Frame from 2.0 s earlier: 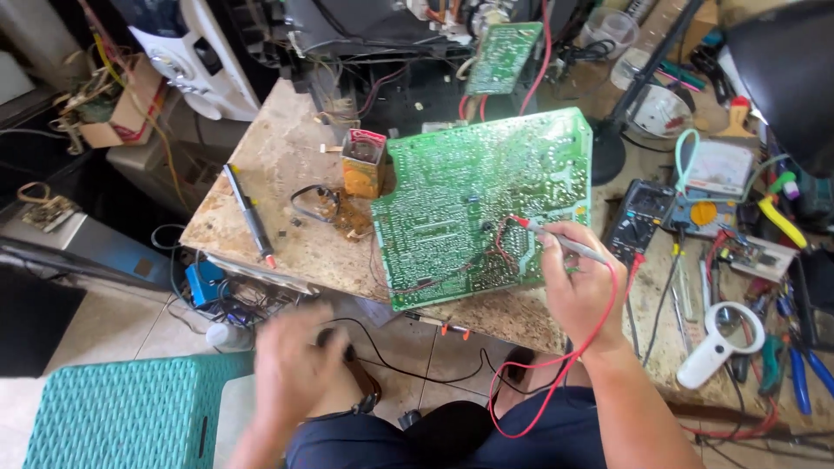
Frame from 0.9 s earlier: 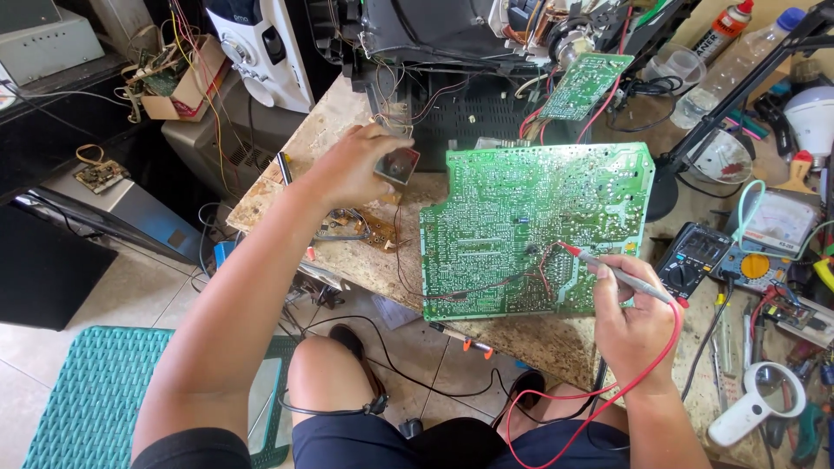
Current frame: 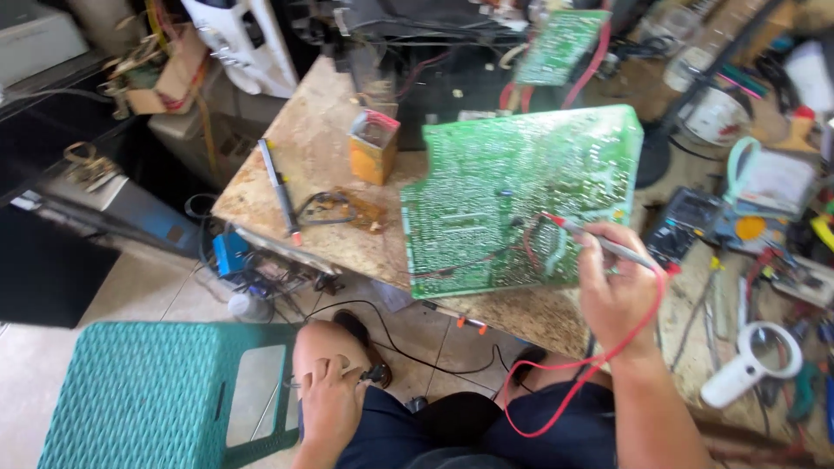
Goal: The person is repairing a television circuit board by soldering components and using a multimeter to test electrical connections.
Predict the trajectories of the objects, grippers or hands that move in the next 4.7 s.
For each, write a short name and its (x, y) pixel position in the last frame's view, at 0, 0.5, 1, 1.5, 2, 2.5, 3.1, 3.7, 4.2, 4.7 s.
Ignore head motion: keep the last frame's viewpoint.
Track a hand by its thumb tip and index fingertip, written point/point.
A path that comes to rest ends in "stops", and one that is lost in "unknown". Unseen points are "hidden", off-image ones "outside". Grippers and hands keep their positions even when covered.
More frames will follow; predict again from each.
black power plug with cord: (374, 375) (338, 326) (341, 325) (328, 326) (281, 290) (277, 285) (280, 283) (287, 278) stops
left hand: (369, 387)/(360, 371) (336, 337)/(336, 330) (338, 332)/(338, 334) (327, 329)/(326, 326) (286, 289)/(279, 286) (285, 281)/(277, 278) (288, 278)/(279, 276) (295, 269)/(288, 268) stops

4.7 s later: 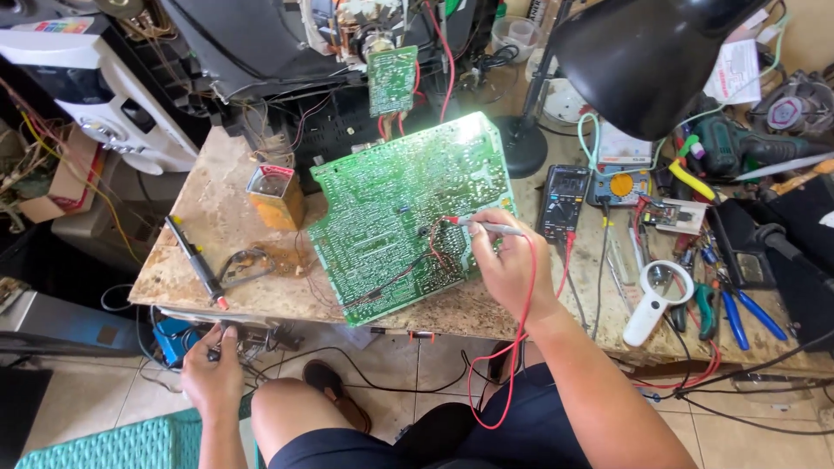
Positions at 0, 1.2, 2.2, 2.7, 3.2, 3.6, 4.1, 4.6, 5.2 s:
red and grey multimeter probe: (486, 227) (492, 227) (495, 229) (488, 238) (513, 257) (577, 291) stops
black power plug with cord: (219, 343) (340, 422) (327, 426) (338, 420) (351, 407) hidden hidden hidden hidden
dark grey soldering iron: (790, 251) (790, 251) (790, 251) (790, 251) (790, 251) (790, 251) (790, 251) (790, 251) (724, 279)
thin red and black wire pair: (399, 276) (399, 276) (399, 276) (399, 276) (399, 276) (399, 276) (399, 276) (399, 276) (427, 232)
left hand: (230, 332)/(226, 335) (348, 419)/(338, 416) (326, 420)/(324, 424) (332, 418)/(333, 419) (345, 405)/(345, 408) (405, 329)/(397, 321) (443, 252)/(435, 241) (427, 266)/(418, 259) (429, 237)/(433, 241)
right hand: (478, 227)/(469, 230) (481, 228)/(472, 228) (480, 229)/(472, 228) (479, 233)/(472, 234) (502, 250)/(490, 240) (604, 296)/(587, 258) (741, 294)/(761, 279) (795, 289)/(782, 267) (732, 308)/(744, 290)

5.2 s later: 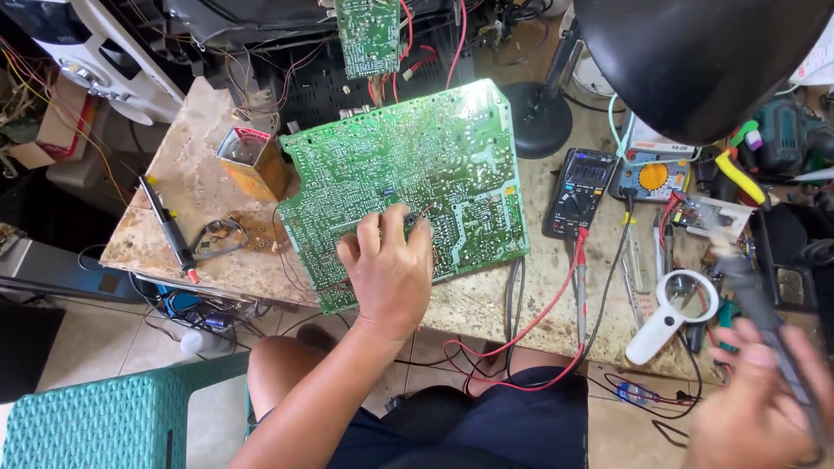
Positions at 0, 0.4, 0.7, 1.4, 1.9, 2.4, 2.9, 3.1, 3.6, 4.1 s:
dark grey soldering iron: (762, 319) (565, 272) (530, 259) (526, 258) (529, 259) (714, 323) (624, 297) (561, 267) (532, 261) (543, 257)
thin red and black wire pair: (420, 218) (424, 218) (424, 216) (421, 217) (420, 218) (398, 260) (401, 261) (398, 260) (397, 264) (394, 265)
left hand: (417, 226)/(422, 231) (425, 231)/(402, 235) (420, 232)/(404, 247) (413, 226)/(404, 248) (414, 234)/(405, 249) (416, 324)/(417, 330) (422, 335)/(414, 347) (426, 338)/(422, 346) (440, 339)/(424, 342) (442, 335)/(426, 336)
right hand: (765, 344)/(783, 325) (571, 292)/(577, 271) (529, 277)/(540, 255) (529, 277)/(539, 257) (536, 277)/(544, 259) (727, 346)/(739, 330) (640, 321)/(648, 301) (564, 280)/(570, 264) (532, 273)/(536, 255) (542, 268)/(549, 251)

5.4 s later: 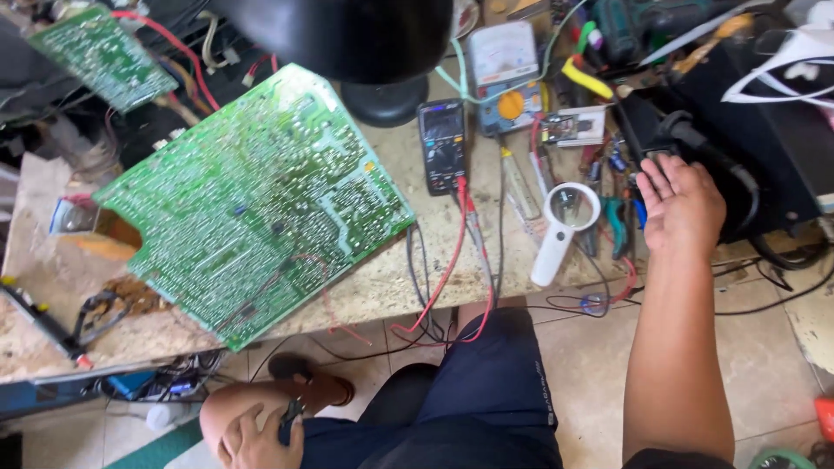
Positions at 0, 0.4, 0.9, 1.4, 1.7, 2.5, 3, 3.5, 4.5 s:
red and grey multimeter probe: (477, 241) (474, 232) (621, 316) (370, 224) (340, 221) (344, 221) (354, 211) (350, 214) (345, 218)
black power plug with cord: (292, 413) (287, 407) (263, 419) (262, 410) (261, 407) (238, 406) (91, 429) (106, 407) (123, 394)
left hand: (297, 421)/(283, 413) (287, 413)/(274, 409) (261, 426)/(255, 423) (262, 417)/(258, 417) (260, 416)/(257, 415) (238, 418)/(229, 413) (95, 427)/(87, 426) (111, 401)/(108, 398) (131, 385)/(117, 387)
right hand: (677, 166)/(693, 159) (472, 245)/(477, 241) (606, 312)/(599, 269) (340, 227)/(338, 222) (307, 222)/(304, 218) (308, 226)/(304, 226) (319, 225)/(312, 224) (313, 225)/(308, 228) (313, 233)/(300, 232)

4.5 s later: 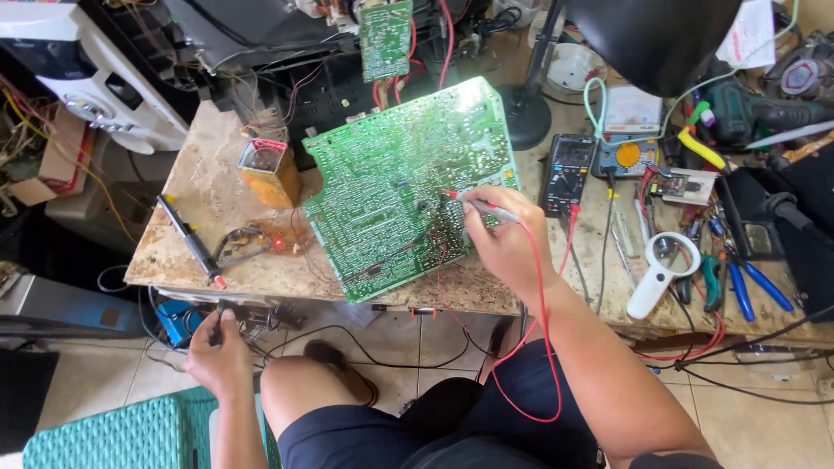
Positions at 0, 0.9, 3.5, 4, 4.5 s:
red and grey multimeter probe: (483, 206) (486, 206) (575, 277) stops
right hand: (470, 208)/(461, 204) (472, 206)/(462, 204) (521, 421)/(515, 421) unknown

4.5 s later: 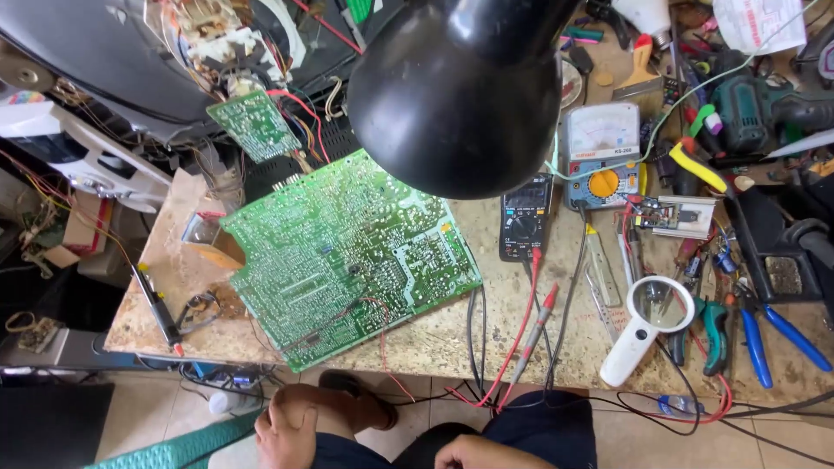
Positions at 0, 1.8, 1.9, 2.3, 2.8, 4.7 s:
dark grey soldering iron: (816, 244) (816, 244) (816, 244) (510, 332) (451, 319) hidden
thin red and black wire pair: (336, 318) hidden hidden hidden (381, 326) hidden
left hand: (314, 409)/(273, 393) (355, 296)/(350, 294) (353, 294)/(349, 293) (364, 284)/(358, 287) (357, 287)/(359, 293) (105, 210)/(102, 207)

